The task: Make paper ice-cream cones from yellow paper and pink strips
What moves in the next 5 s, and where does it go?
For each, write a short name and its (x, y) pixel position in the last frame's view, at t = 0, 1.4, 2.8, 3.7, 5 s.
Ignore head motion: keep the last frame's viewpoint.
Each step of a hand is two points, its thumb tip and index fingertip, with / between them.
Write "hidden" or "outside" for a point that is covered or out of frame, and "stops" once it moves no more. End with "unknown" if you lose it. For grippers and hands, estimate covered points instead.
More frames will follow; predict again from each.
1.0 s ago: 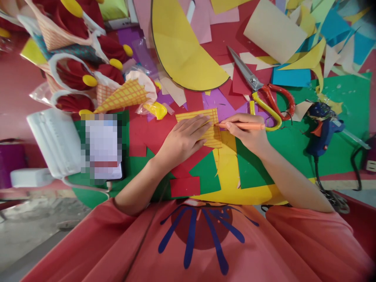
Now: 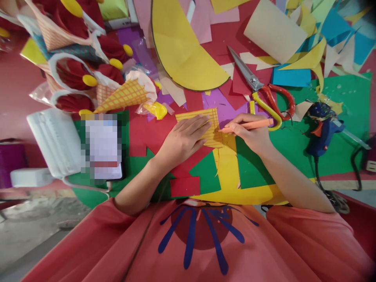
yellow paper piece with orange grid lines: (203, 125) (201, 122) (208, 137) (208, 137) (207, 130)
left hand: (204, 138)/(211, 124) (204, 137)/(208, 121) (209, 147)/(216, 137) (209, 147)/(215, 137) (208, 143)/(215, 126)
right hand: (227, 124)/(227, 130) (225, 126)/(227, 134) (228, 121)/(226, 122) (225, 123)/(223, 124) (224, 125)/(225, 129)

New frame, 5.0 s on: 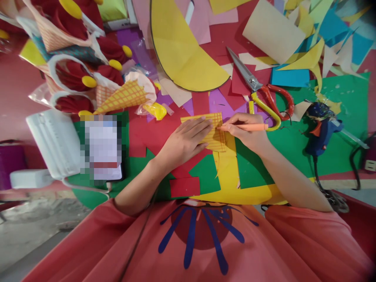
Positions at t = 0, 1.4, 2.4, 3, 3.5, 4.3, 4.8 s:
yellow paper piece with orange grid lines: (206, 130) (206, 123) stops
left hand: (208, 143)/(215, 127) (204, 138)/(213, 123) (210, 146)/(213, 134) (211, 146)/(214, 138) stops
right hand: (223, 125)/(224, 129) (226, 121)/(224, 126) (226, 125)/(227, 132) (226, 120)/(230, 133) (227, 123)/(230, 134) (227, 128)/(231, 139) (230, 122)/(231, 134)

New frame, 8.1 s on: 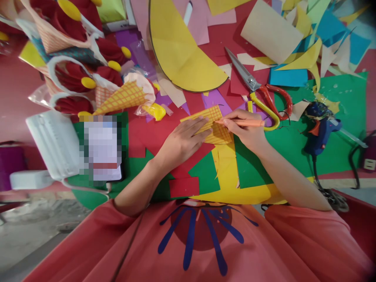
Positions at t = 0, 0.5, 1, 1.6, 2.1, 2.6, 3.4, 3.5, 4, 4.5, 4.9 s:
yellow paper piece with orange grid lines: (209, 126) (209, 126) (208, 123) (209, 124) (209, 123) (209, 123) (216, 139) stops
left hand: (202, 139)/(212, 131) (203, 139)/(212, 130) (207, 145)/(213, 133) (209, 148)/(213, 136) (209, 149)/(215, 138) (209, 149)/(215, 138) (209, 148)/(214, 142) stops
right hand: (222, 120)/(221, 124) (224, 123)/(226, 130) (223, 119)/(229, 129) (226, 121)/(236, 132) (225, 123)/(235, 134) (226, 125)/(236, 135) (226, 119)/(223, 118) (224, 121)/(222, 122) (222, 123)/(220, 125) (220, 124)/(220, 126) (221, 126)/(222, 131)

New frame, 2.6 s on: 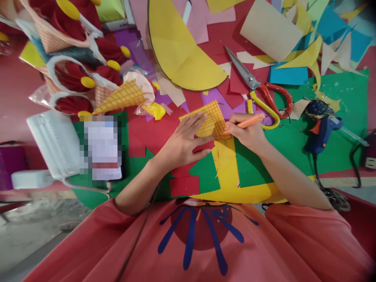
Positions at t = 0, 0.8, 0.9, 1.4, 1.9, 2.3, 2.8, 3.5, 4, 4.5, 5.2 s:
yellow paper piece with orange grid lines: (209, 122) (216, 138) (216, 138) (215, 139) (215, 139) (215, 139) (214, 133) (214, 134) (216, 127) (213, 127) (210, 126)
left hand: (209, 148)/(215, 137) (208, 147)/(214, 141) (208, 147)/(214, 141) (209, 147)/(215, 142) (209, 146)/(214, 141) (209, 147)/(214, 142) (202, 139)/(213, 134) (200, 137)/(212, 128) (208, 142)/(212, 123) (204, 139)/(205, 131) (199, 136)/(210, 130)
right hand: (225, 123)/(236, 134) (226, 118)/(223, 117) (224, 119)/(222, 121) (221, 122)/(220, 124) (220, 122)/(219, 125) (220, 125)/(221, 130) (223, 120)/(223, 121) (222, 126)/(224, 130) (233, 113)/(223, 112) (230, 116)/(224, 119) (222, 121)/(224, 123)

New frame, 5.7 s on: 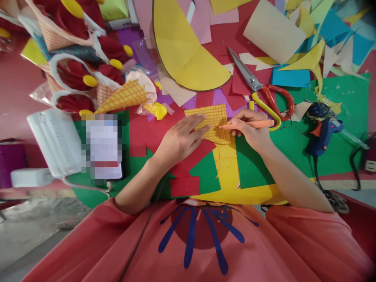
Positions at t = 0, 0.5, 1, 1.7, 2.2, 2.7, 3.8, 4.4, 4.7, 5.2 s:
yellow paper piece with orange grid lines: (211, 124) (211, 122) (209, 118) (209, 118) (209, 118) (213, 130) (217, 137) (217, 136) (217, 132) (217, 131)
left hand: (201, 136)/(210, 128) (202, 138)/(211, 130) (203, 136)/(211, 127) (205, 138)/(210, 129) (205, 137)/(211, 129) (204, 140)/(210, 134) (208, 145)/(214, 139) (207, 144)/(213, 139) (207, 143)/(213, 131) (206, 143)/(213, 133)
right hand: (228, 120)/(231, 129) (224, 124)/(230, 131) (226, 121)/(230, 130) (224, 123)/(230, 131) (224, 128)/(233, 136) (234, 112)/(229, 118) (222, 124)/(222, 127) (223, 124)/(224, 128) (226, 120)/(226, 125) (222, 123)/(223, 127)

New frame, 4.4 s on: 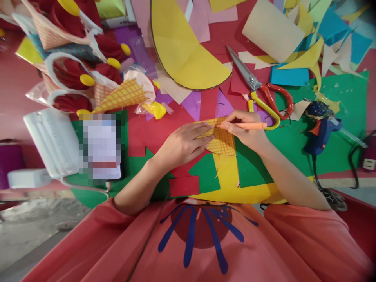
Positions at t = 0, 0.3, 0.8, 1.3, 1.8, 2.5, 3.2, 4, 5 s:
yellow paper piece with orange grid lines: (216, 136) (216, 131) (216, 131) (215, 127) (214, 124) (214, 124) (214, 122) (211, 118) (211, 118)
orange marker pen: (242, 126) (244, 124) (241, 125) (246, 123) (240, 125) (250, 121) (243, 124) stops
left hand: (207, 144)/(212, 139) (206, 142)/(212, 130) stops
right hand: (222, 124)/(224, 128) (225, 119)/(225, 124) (221, 123)/(222, 126) (225, 120)/(228, 126) (222, 123)/(221, 125) (230, 117)/(230, 124) (221, 123)/(222, 129) (223, 121)/(226, 130) (221, 123)/(230, 133)

